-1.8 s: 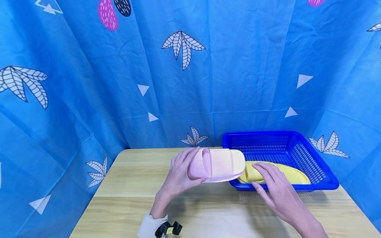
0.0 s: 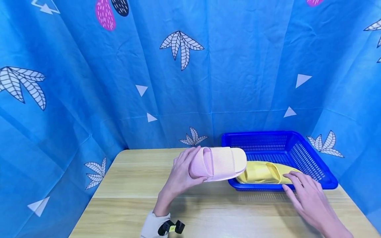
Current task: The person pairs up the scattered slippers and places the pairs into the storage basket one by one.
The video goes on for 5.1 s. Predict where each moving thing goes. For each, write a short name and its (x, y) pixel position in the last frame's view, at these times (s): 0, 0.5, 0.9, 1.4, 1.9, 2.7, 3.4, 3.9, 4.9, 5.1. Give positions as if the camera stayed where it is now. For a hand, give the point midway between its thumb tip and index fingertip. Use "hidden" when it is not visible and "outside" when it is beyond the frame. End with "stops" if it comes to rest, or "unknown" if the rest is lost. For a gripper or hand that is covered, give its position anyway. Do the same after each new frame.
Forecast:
pale pink slipper: (218, 164) (218, 164) (220, 162) (222, 160) (224, 158) (229, 153) (238, 151) (245, 148) (258, 147) (260, 147)
left hand: (202, 163) (202, 163) (204, 161) (206, 159) (207, 157) (213, 152) (221, 149) (228, 145) (241, 143) (244, 144)
right hand: (283, 183) (287, 185) (289, 186) (290, 186) stops

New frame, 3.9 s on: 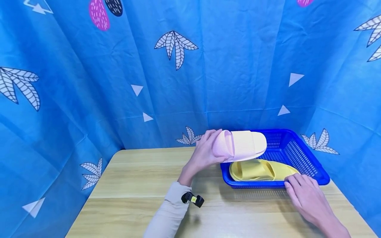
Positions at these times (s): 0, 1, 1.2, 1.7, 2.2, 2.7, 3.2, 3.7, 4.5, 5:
pale pink slipper: (239, 146) (252, 145) (255, 146) (260, 145) (263, 147) (263, 149) (261, 151) (258, 154) stops
left hand: (223, 144) (236, 142) (239, 142) (244, 142) (247, 143) (249, 144) (248, 145) (250, 148) (246, 150) (242, 151)

